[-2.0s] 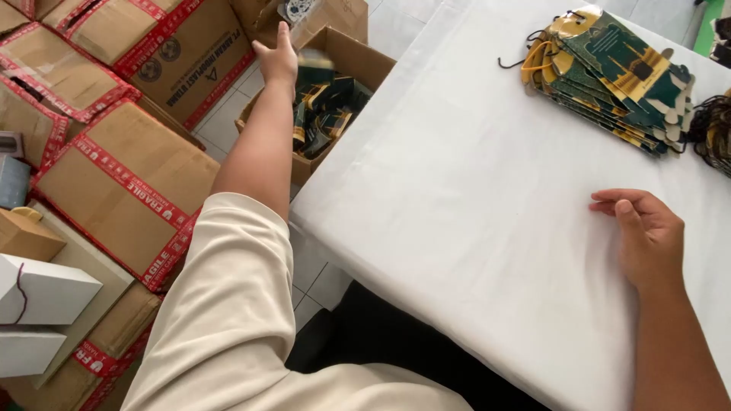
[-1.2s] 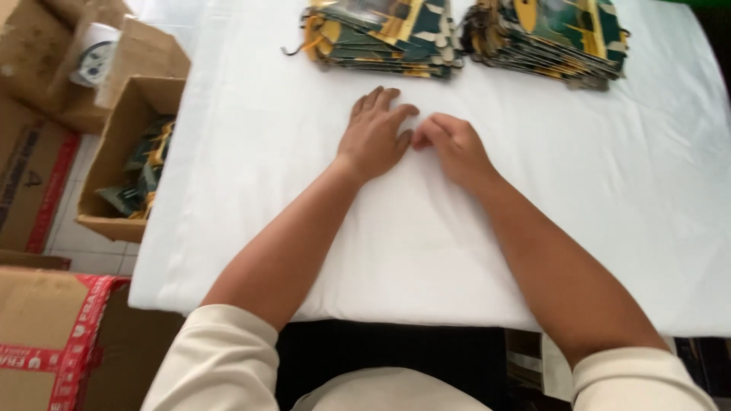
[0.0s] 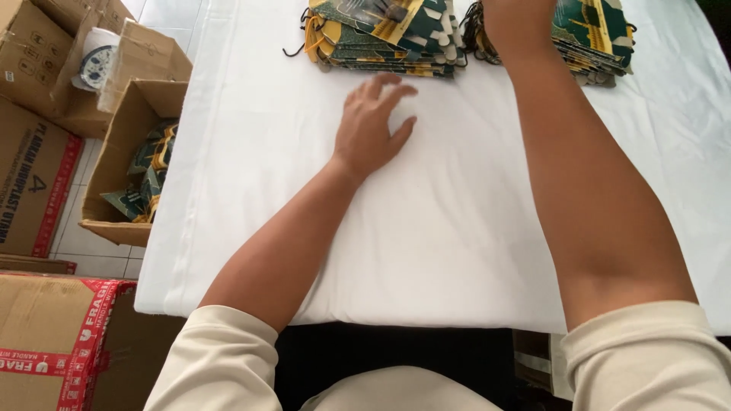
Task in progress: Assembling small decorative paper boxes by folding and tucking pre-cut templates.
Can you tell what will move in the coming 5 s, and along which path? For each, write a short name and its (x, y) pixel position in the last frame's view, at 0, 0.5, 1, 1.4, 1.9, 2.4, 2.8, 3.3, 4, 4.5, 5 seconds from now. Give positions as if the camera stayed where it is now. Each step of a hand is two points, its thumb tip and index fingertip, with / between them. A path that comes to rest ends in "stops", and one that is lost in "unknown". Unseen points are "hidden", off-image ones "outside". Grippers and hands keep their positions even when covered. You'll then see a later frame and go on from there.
green and yellow paper box template with cord: (568, 18) (463, 66) (429, 73) (433, 76) (433, 85) (437, 89) (439, 83) (430, 81) (441, 83) (434, 89) (426, 77)
left hand: (412, 117)/(414, 93) (398, 89)/(392, 84) (399, 94)/(391, 80) (402, 102)/(390, 85) (398, 97)/(389, 82) (441, 108)/(404, 51) (455, 140)/(411, 52) (410, 105)/(418, 80) (412, 111)/(408, 105) (392, 99)/(397, 93) (402, 82)/(408, 59)
right hand: (451, 12)/(450, 14) (479, 101)/(566, 50) (451, 92)/(451, 64) (460, 83)/(474, 49) (450, 94)/(460, 93) (439, 115)/(454, 118) (451, 94)/(462, 60) (443, 95)/(435, 80) (439, 111)/(431, 95) (450, 102)/(453, 84) (446, 118)/(448, 90)

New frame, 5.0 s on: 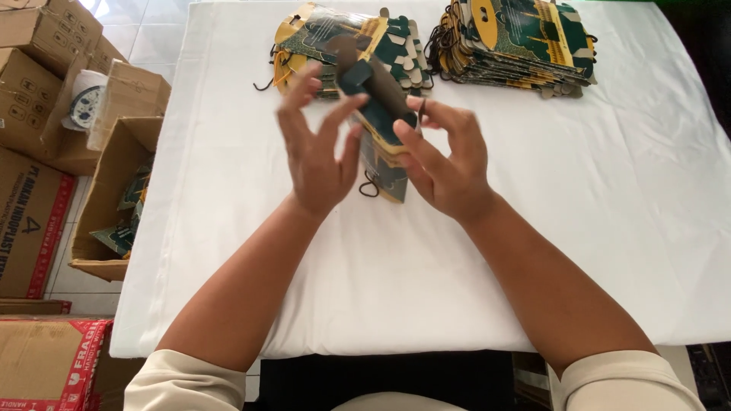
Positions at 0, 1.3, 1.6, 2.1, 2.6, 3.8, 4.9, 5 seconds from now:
green and yellow paper box template with cord: (377, 114) (397, 108) (396, 108) (391, 106) (415, 99) (395, 104) (399, 111) (402, 115)
left hand: (357, 119)/(361, 96) (385, 152)/(386, 137) (385, 153)/(386, 141) (370, 151)/(342, 93) (378, 141)/(386, 115) (398, 160)/(388, 138) (372, 140)/(357, 118) (372, 143)/(364, 119)
right hand: (403, 150)/(399, 126) (404, 142)/(401, 129) (402, 148)/(390, 137) (388, 181)/(421, 128) (434, 109)/(425, 95) (402, 143)/(405, 141) (445, 113)/(432, 91) (433, 114)/(422, 98)

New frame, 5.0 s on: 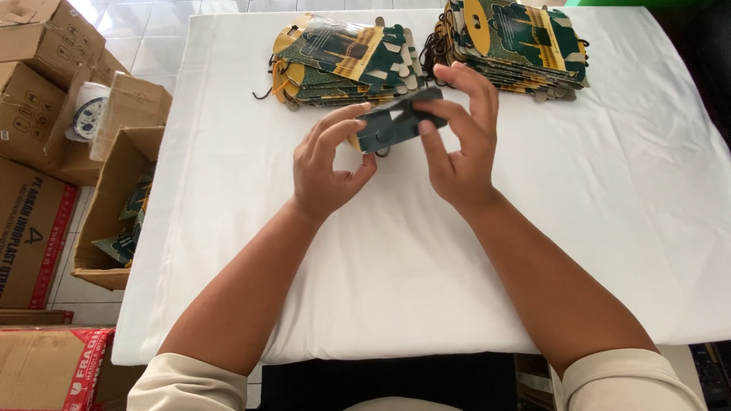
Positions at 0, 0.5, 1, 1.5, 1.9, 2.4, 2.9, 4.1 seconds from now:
green and yellow paper box template with cord: (396, 120) (396, 132) (398, 134) (396, 132) (380, 122) (374, 126) (379, 130) (365, 124)
left hand: (367, 148)/(359, 125) (391, 156)/(357, 144) (388, 157)/(359, 156) (387, 154)/(356, 157) (359, 140)/(355, 120) (381, 146)/(378, 132) (389, 150)/(388, 136) (370, 135)/(363, 140)
right hand: (426, 119)/(414, 103) (389, 138)/(401, 137) (388, 141)/(407, 146) (392, 143)/(403, 147) (420, 130)/(392, 108) (388, 149)/(383, 117) (394, 135)/(399, 130) (386, 147)/(384, 132)

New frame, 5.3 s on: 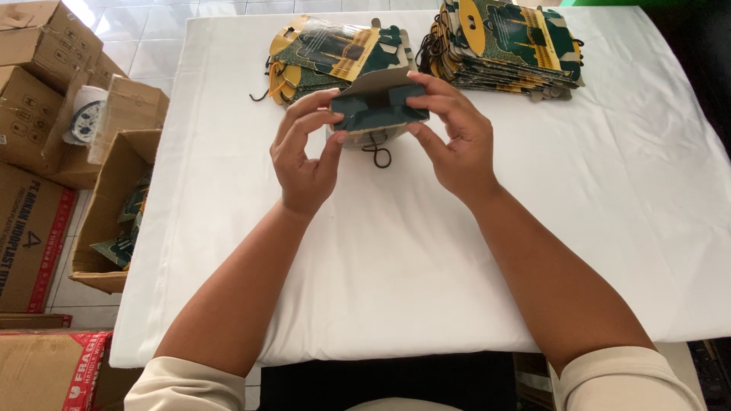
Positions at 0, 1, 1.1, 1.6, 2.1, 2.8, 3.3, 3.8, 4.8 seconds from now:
green and yellow paper box template with cord: (378, 110) (373, 119) (375, 124) (391, 147) (384, 140) (390, 144) (389, 145) (389, 144) (380, 143)
left hand: (342, 131)/(339, 116) (392, 168)/(372, 120) (390, 171)/(371, 128) (404, 207)/(403, 168) (396, 186)/(383, 146) (399, 186)/(377, 147) (396, 188)/(377, 153) (399, 183)/(378, 152) (381, 178)/(353, 129)
right hand: (409, 123)/(410, 103) (385, 182)/(391, 131) (405, 146)/(396, 120) (428, 131)/(410, 111) (392, 152)/(392, 109) (396, 129)/(418, 123) (387, 147)/(419, 70) (387, 155)/(415, 72) (397, 162)/(398, 114)

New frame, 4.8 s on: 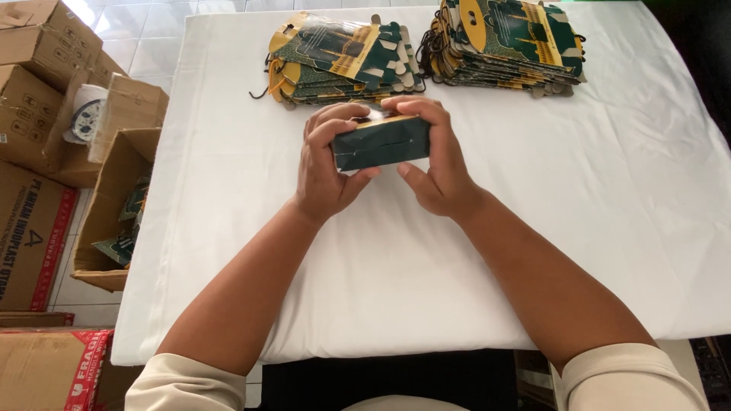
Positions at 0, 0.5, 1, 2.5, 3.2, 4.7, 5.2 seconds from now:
green and yellow paper box template with cord: (380, 140) (380, 141) (381, 142) (372, 116) (380, 132) (373, 122) (374, 129)
left hand: (382, 176)/(353, 126) (380, 174)/(358, 127) (380, 175)/(355, 140) (370, 137)/(316, 84) (379, 159)/(353, 106) (391, 152)/(343, 97) (363, 133)/(360, 114)
right hand: (398, 160)/(398, 111) (394, 158)/(400, 124) (396, 160)/(399, 125) (404, 121)/(402, 95) (400, 148)/(396, 160) (399, 127)/(400, 94) (399, 130)/(394, 98)

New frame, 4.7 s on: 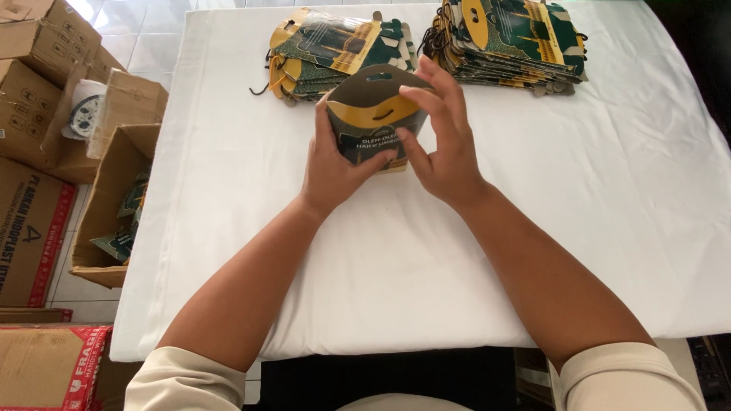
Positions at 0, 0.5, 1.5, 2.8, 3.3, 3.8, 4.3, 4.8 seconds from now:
green and yellow paper box template with cord: (375, 120) (376, 127) (376, 128) (375, 145) (387, 128) (373, 134) (383, 140) (383, 144)
left hand: (392, 150)/(345, 94) (365, 131)/(362, 112) (368, 135)/(339, 119) (388, 157)/(365, 106) (364, 139)/(370, 111) (349, 124)/(362, 118) (365, 129)/(363, 128) (367, 129)/(363, 138)
right hand: (401, 125)/(402, 92) (401, 128)/(396, 95) (403, 121)/(403, 104) (388, 147)/(392, 106) (404, 129)/(415, 83) (423, 123)/(385, 113) (409, 119)/(389, 118) (387, 128)/(390, 125)

